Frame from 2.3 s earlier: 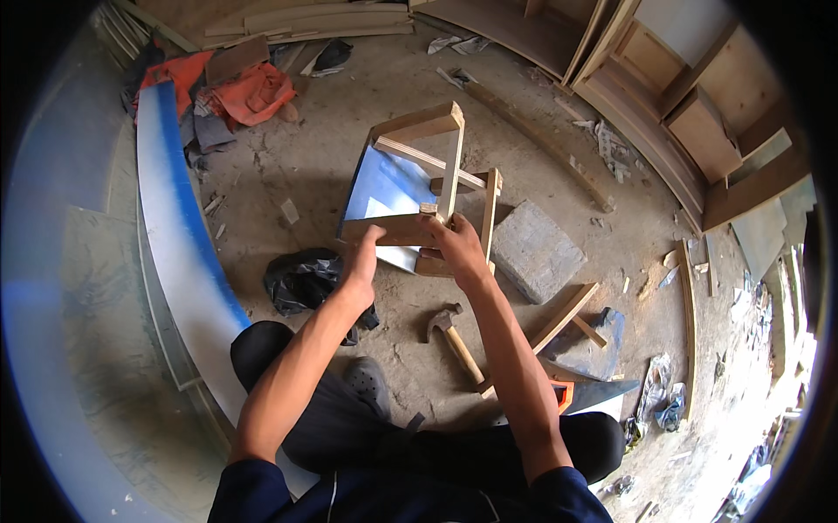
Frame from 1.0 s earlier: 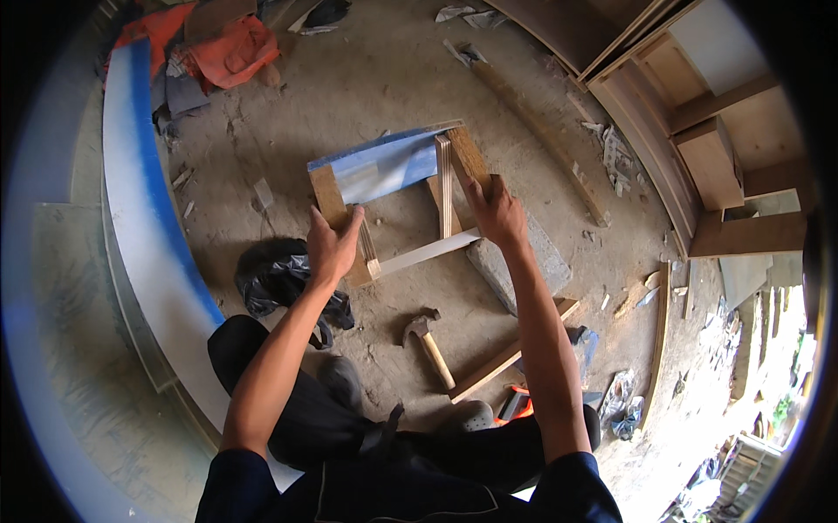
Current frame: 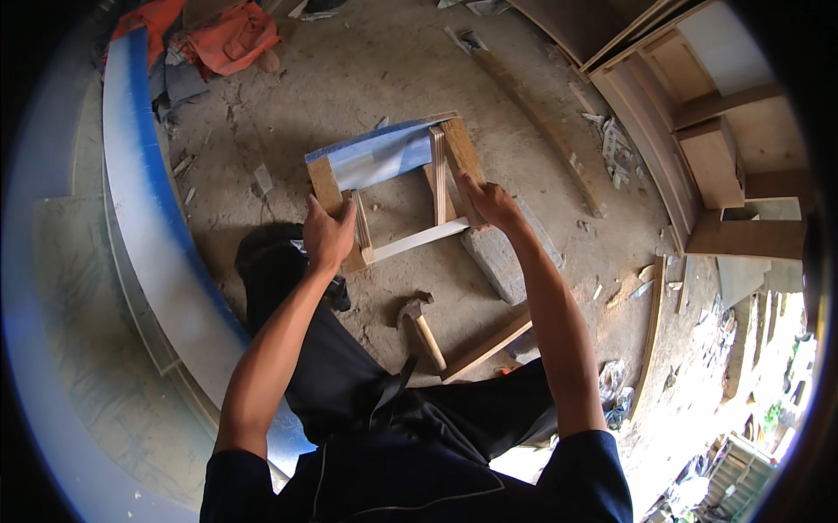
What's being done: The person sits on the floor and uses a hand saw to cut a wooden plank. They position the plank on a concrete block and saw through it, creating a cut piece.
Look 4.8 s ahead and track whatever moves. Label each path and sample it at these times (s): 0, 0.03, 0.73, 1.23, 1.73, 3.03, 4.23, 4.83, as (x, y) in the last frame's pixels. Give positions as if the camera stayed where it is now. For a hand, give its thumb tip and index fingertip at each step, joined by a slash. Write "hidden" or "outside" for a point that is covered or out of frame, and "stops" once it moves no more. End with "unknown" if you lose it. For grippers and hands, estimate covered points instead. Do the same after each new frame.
small wooden stool with white top: (393, 190) (393, 191) (393, 189) (394, 189) (395, 189) (395, 196) (411, 240) (406, 236)
left hand: (352, 201)/(314, 196) (352, 202)/(315, 196) (353, 198)/(320, 196) (350, 198)/(314, 194) (354, 198)/(313, 193) (351, 193)/(313, 185) (364, 237)/(352, 232) (360, 234)/(349, 235)
right hand: (461, 173)/(471, 203) (461, 172)/(470, 203) (462, 169)/(473, 205) (462, 167)/(472, 202) (462, 170)/(475, 205) (464, 173)/(473, 208) (477, 269)/(487, 261) (493, 233)/(482, 249)

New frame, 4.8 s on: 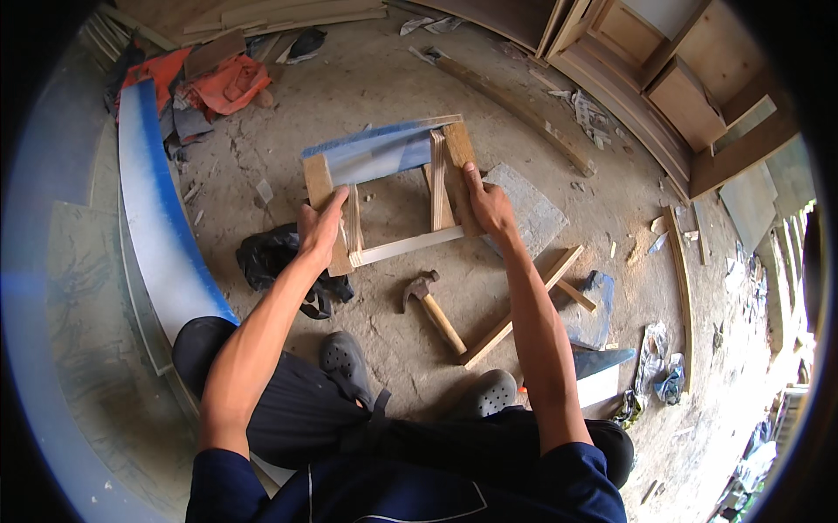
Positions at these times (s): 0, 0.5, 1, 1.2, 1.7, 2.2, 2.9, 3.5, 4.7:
small wooden stool with white top: (390, 190) (392, 186) (392, 187) (392, 188) (393, 185) (375, 164) (391, 145) (366, 178) (373, 179)
left hand: (346, 190)/(339, 203) (345, 188)/(337, 200) (344, 191)/(337, 201) (343, 191)/(337, 203) (343, 189)/(331, 201) (307, 190)/(309, 193) (337, 168)/(348, 175) (326, 185)/(333, 192) (320, 176)/(323, 188)
right hand: (469, 162)/(471, 200) (467, 164)/(477, 201) (467, 164)/(479, 198) (466, 167)/(476, 201) (466, 164)/(480, 198) (422, 190)/(433, 169) (344, 229)/(355, 192) (446, 144)/(461, 139) (451, 139)/(462, 155)

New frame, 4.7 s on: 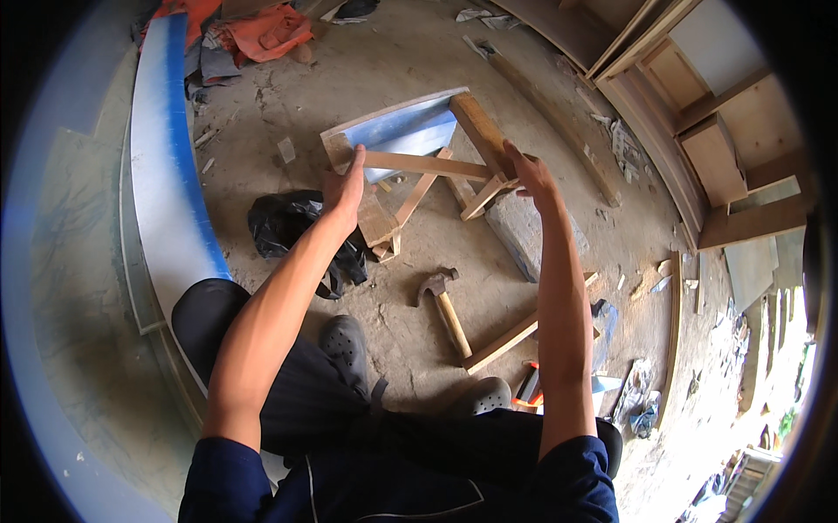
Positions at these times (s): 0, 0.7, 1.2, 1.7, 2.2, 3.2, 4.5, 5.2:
small wooden stool with white top: (416, 163) (413, 163) (411, 163) (414, 155) (422, 160) (410, 150) (418, 128) (407, 137)
left hand: (362, 147)/(358, 160) (373, 167)/(341, 166) (366, 156)/(346, 162) (341, 148)/(357, 160) (354, 142)/(320, 133) (329, 119)/(325, 129) (365, 152)/(369, 153) (359, 147)/(340, 165)
right hand: (507, 143)/(508, 160) (496, 141)/(498, 170) (494, 142)/(510, 147) (357, 245)/(387, 205) (372, 241)/(394, 209) (360, 246)/(387, 206) (510, 203)/(501, 204) (452, 169)/(449, 176)

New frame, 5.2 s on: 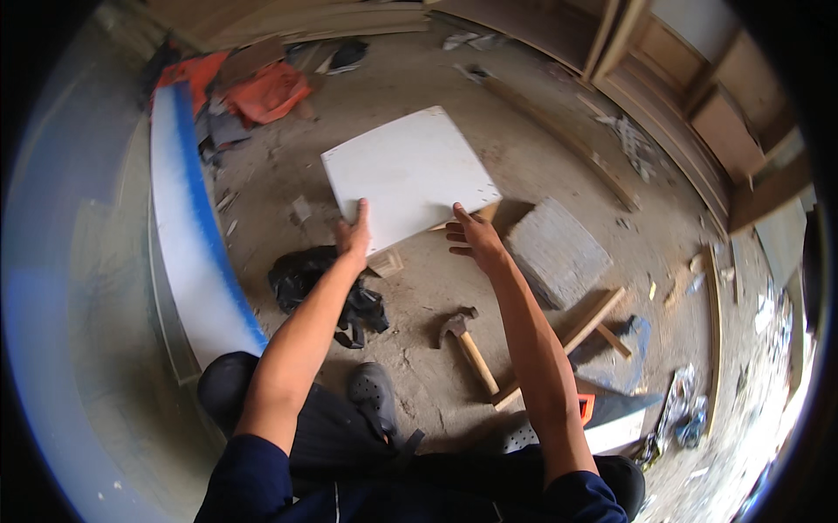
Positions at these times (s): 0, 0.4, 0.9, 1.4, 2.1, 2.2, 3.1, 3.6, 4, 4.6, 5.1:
small wooden stool with white top: (409, 180) (348, 147) (259, 201) (256, 202) stops
long flat plywood strip: (576, 333) (576, 333) (576, 333) (576, 333) (576, 333) (576, 333) (555, 322) (595, 304) (616, 307) (610, 413) (594, 407)
short wooden stick: (614, 341) (614, 341) (614, 341) (614, 341) (614, 341) (614, 341) (629, 349) (634, 337) (655, 385) (601, 471) (592, 474)
left hand: (359, 199)/(348, 217) (293, 165)/(298, 186) (223, 225)/(231, 237) (262, 217)/(241, 200) (357, 202)/(354, 178) (405, 209)/(400, 187) (529, 325)/(514, 318) (577, 327)/(557, 303) (593, 334)/(580, 306) (587, 429)/(591, 399) (558, 410)/(571, 386)
right hand: (452, 208)/(454, 214) (396, 173)/(393, 182) (295, 206)/(295, 213) (298, 196)/(303, 178) (477, 231)/(484, 219) (516, 246)/(523, 238) (596, 319)/(602, 317) (585, 321)/(587, 322) (614, 361)/(606, 368) (559, 450)/(557, 454) (550, 459)/(544, 460)

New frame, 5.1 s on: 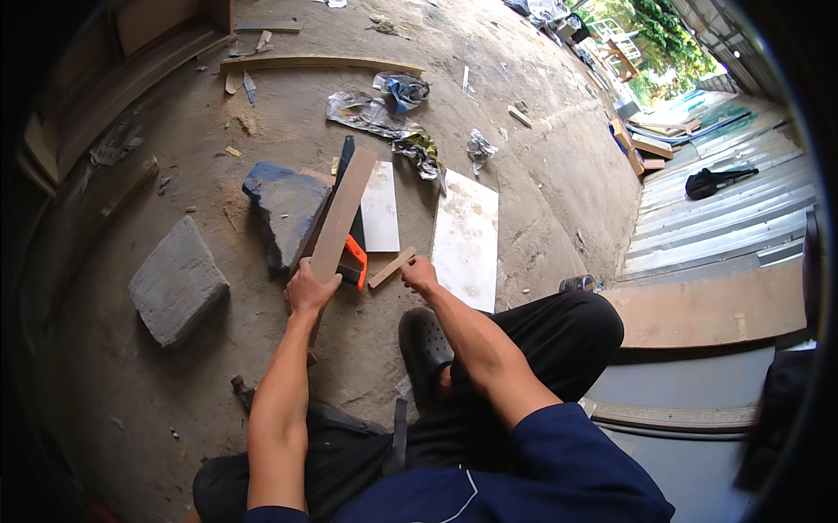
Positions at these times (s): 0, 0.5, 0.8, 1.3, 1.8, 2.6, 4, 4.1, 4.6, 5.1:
long flat plywood strip: (334, 233) (354, 240) (352, 242) (389, 246) (420, 242) (420, 242) hidden hidden hidden hidden
short wooden stick: (392, 267) (428, 244) (428, 244) (428, 244) hidden hidden hidden hidden hidden hidden
stained white board: (466, 241) (455, 240) (457, 241) (522, 205) (483, 147) (130, 295) (103, 317) (102, 313) (109, 364) (93, 335)
left hand: (334, 276)/(309, 259) (347, 284)/(327, 265) (348, 283)/(326, 266) (387, 277)/(368, 255) (431, 212)/(417, 181) (60, 380)/(39, 387) (68, 416)/(99, 426) (67, 413)/(97, 419) (95, 463)/(120, 461) (94, 463)/(108, 448)
right hand: (400, 265)/(402, 269) (469, 262)/(494, 280) (475, 256)/(487, 280) (556, 208)/(566, 238) (542, 143)/(549, 176) (97, 201)/(145, 179) (126, 407)/(88, 386) (145, 418)/(101, 404) (136, 367)/(100, 354) (90, 297)/(70, 268)

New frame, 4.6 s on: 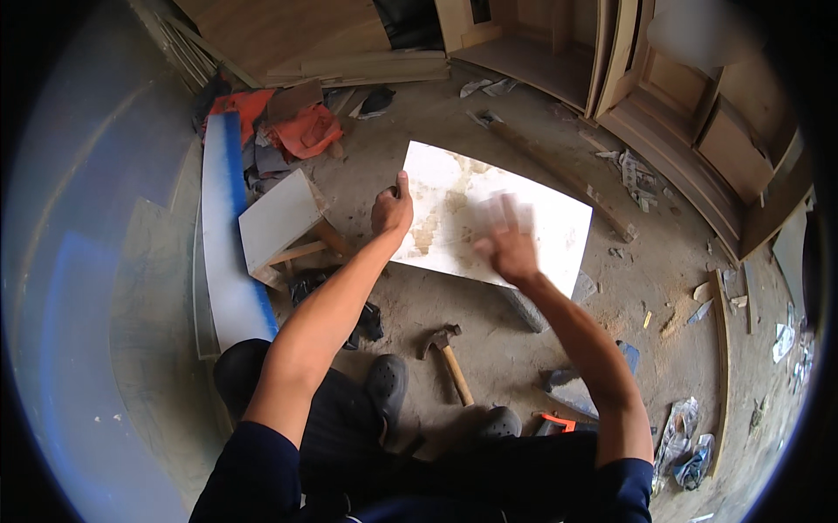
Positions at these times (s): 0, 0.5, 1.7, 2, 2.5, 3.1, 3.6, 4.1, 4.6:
stained white board: (490, 220) (510, 204) (497, 250) (496, 276) (500, 271) (467, 228) (468, 245) (446, 221) (456, 210)
left hand: (403, 173)/(403, 197) (404, 172)/(414, 188) (402, 216)/(407, 236) (395, 241)/(395, 261) (426, 254)/(406, 253) (456, 236)/(442, 240) (434, 240)/(436, 245) (422, 219)/(410, 221) (513, 236)/(501, 218)
right hand: (486, 246)/(496, 210) (538, 200)/(557, 176) (607, 272)/(609, 279) (569, 259)/(572, 281) (589, 281)/(579, 302) (542, 275)/(526, 278) (500, 283)/(499, 293) (580, 280)/(580, 285) (571, 278)/(574, 283)

